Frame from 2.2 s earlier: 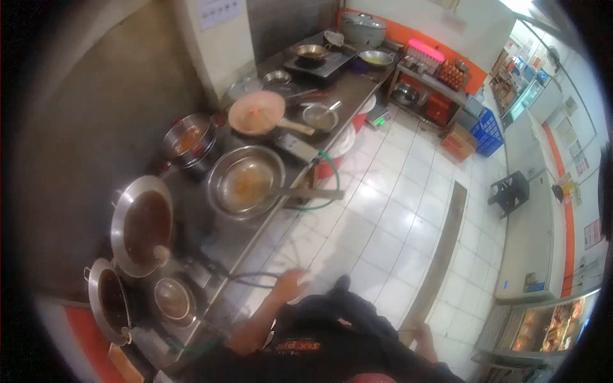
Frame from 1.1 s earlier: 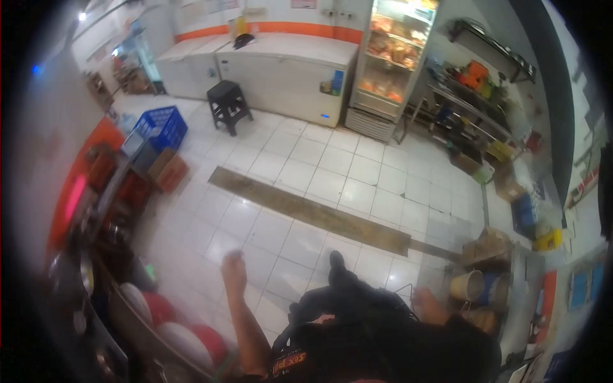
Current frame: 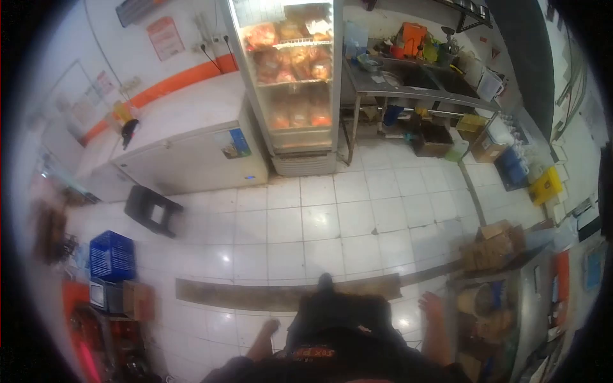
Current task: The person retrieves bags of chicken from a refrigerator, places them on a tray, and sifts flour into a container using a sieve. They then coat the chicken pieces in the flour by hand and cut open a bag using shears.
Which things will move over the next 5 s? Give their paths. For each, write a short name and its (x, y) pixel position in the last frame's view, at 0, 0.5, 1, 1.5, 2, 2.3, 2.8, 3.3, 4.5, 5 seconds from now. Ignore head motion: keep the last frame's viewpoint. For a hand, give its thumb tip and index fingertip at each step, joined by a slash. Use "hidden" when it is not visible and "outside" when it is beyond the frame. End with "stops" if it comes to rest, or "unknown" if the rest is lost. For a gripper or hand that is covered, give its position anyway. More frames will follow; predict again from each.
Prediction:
glass refrigerator door: (293, 67) (293, 67) (293, 67) (293, 67) (293, 67) (290, 48) (288, 44) (389, 67) (374, 34) (374, 34)
left hand: (279, 319)/(277, 321) (299, 260)/(301, 260) (330, 207)/(328, 204) (364, 206)/(361, 203) (283, 109)/(278, 107) (244, 61)/(230, 56) (240, 67)/(229, 63) (248, 87)/(249, 84) (255, 53)/(257, 48) (247, 50)/(249, 45)
right hand: (428, 295)/(426, 292) (436, 298)/(434, 298) (443, 292)/(439, 293) (458, 241)/(455, 242) (445, 233)/(442, 238) (423, 209)/(420, 211) (350, 136)/(351, 138) (328, 142)/(330, 140) (292, 43)/(296, 37) (287, 15)/(287, 15)

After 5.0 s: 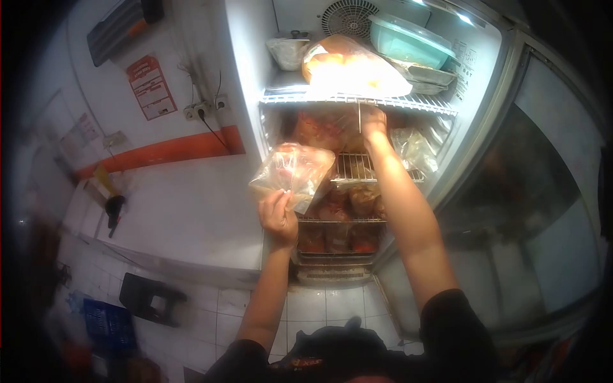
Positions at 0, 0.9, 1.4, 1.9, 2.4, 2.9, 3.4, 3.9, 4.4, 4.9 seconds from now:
large clear bag of chicken with red marks: (295, 172) (286, 158) (296, 154) (296, 154) (300, 153) (298, 153) (300, 154) (296, 154) (305, 150) (299, 150)
clear bag of dark red meat: hidden hidden hidden (356, 124) (363, 131) (376, 138) (375, 126) (389, 123) stops
left hand: (285, 203)/(290, 193) (302, 160)/(297, 139) (295, 167)/(295, 149) (296, 168)/(294, 150) (298, 167)/(294, 150) (298, 168)/(294, 149) (301, 173)/(301, 153) (304, 168)/(302, 147) (307, 140)/(289, 116) (351, 229)/(355, 214)
right hand: (359, 109)/(356, 106) (307, 158)/(299, 144) (322, 103)/(321, 102) (379, 104)/(375, 102) (393, 108)/(386, 105) (405, 114)/(399, 113) (394, 122)/(397, 120) (332, 112)/(332, 109) (383, 204)/(391, 198) (392, 207)/(400, 201)

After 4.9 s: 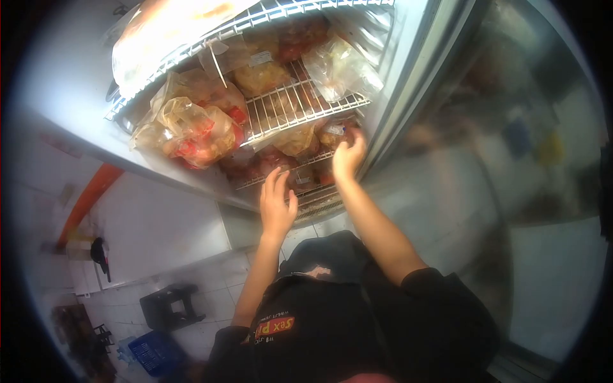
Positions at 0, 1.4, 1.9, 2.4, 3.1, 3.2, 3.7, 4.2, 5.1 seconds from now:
yellowish bag of marinated chicken: (297, 141) (294, 143) (311, 169) (320, 175) (303, 162) (298, 158) (287, 152) (267, 187) (250, 353)
small clear bag of orange chicken: (336, 134) (334, 135) (332, 133) (332, 133) (332, 134) (333, 136) (344, 150) (348, 162) (380, 294)
left hand: (290, 191)/(288, 173) (305, 155)/(288, 140) (315, 180)/(311, 158) (322, 184)/(325, 171) (309, 166)/(310, 155) (302, 160)/(298, 148) (284, 155)/(281, 149) (266, 193)/(264, 189) (254, 354)/(244, 349)
right hand: (340, 140)/(349, 129) (336, 129)/(340, 132) (339, 134)/(341, 132) (334, 130)/(341, 135) (336, 129)/(332, 127) (339, 132)/(335, 131) (355, 143)/(351, 139) (364, 163)/(360, 160) (403, 316)/(403, 323)

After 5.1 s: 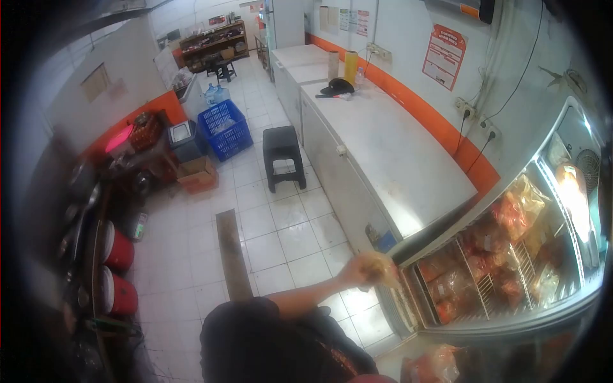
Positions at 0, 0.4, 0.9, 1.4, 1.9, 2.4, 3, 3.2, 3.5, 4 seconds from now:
yellowish bag of marinated chicken: (375, 270) (304, 297) (239, 311) (204, 320) (252, 302) (314, 379) hidden hidden hidden hidden
small clear bag of orange chicken: (431, 367) (404, 373) (326, 360) (295, 294) outside outside hidden hidden hidden hidden
left hand: (377, 275)/(381, 265) (308, 299)/(308, 290) (232, 313)/(231, 310) (196, 320)/(194, 315) (247, 306)/(251, 301) outside/(317, 377) unknown
right hand: outside outside/(404, 380) (341, 363)/(337, 359) (314, 301)/(311, 298) outside outside unknown

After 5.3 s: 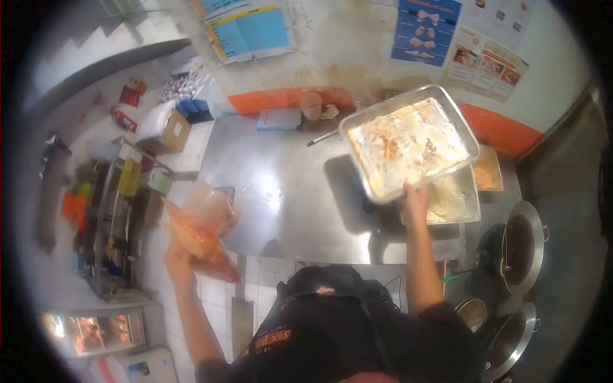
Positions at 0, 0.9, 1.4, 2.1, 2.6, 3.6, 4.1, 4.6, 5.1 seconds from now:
yellowish bag of marinated chicken: (201, 244) (288, 221) (293, 208) (296, 201) stops
small clear bag of orange chicken: (211, 209) (299, 186) (295, 173) (293, 167) stops
floury metal tray: (408, 144) (309, 209) (305, 206) stops
black and yellow rubber gloves: (373, 189) (373, 189) (373, 189) (373, 189) (373, 187) (382, 225) (382, 227) (370, 217) (358, 201)
left hand: (191, 247)/(185, 229) (276, 220)/(276, 212) (290, 193)/(283, 186) (255, 250)/(251, 241) (299, 245)/(300, 236) (385, 229)/(389, 225) (384, 243)/(383, 234) (361, 233)/(363, 220) (357, 218)/(355, 207)
right hand: (404, 182)/(406, 180) (338, 228)/(342, 222) (347, 226)/(350, 218) (358, 232)/(361, 222) (370, 191)/(376, 186) (381, 238)/(381, 235) (389, 220)/(378, 216) (372, 216)/(372, 208) (372, 210)/(370, 199)

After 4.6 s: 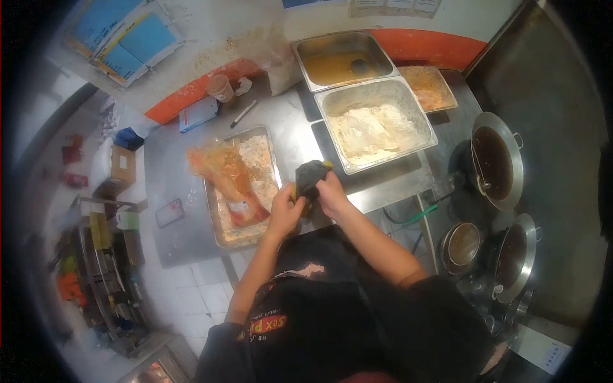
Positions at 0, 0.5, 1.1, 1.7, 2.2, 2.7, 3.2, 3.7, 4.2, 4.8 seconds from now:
black and yellow rubber gloves: (310, 178) (293, 166) (303, 171) (303, 171) (303, 171) (303, 171) (303, 171) hidden hidden hidden
clear plastic drink cup: (220, 88) (220, 88) (220, 88) (218, 89) (187, 79) (145, 154) (116, 193) hidden hidden hidden
left hand: (301, 200)/(300, 185) (294, 185)/(289, 174) (228, 116)/(214, 106) (229, 96)/(215, 78) (201, 85)/(173, 75) (157, 168)/(130, 121) (167, 186)/(91, 193) unknown
right hand: (308, 178)/(307, 169) (307, 172)/(301, 161) (318, 188)/(318, 170) (365, 202)/(366, 193) (352, 197)/(352, 187) (331, 201)/(329, 189) (320, 211)/(316, 198) stops

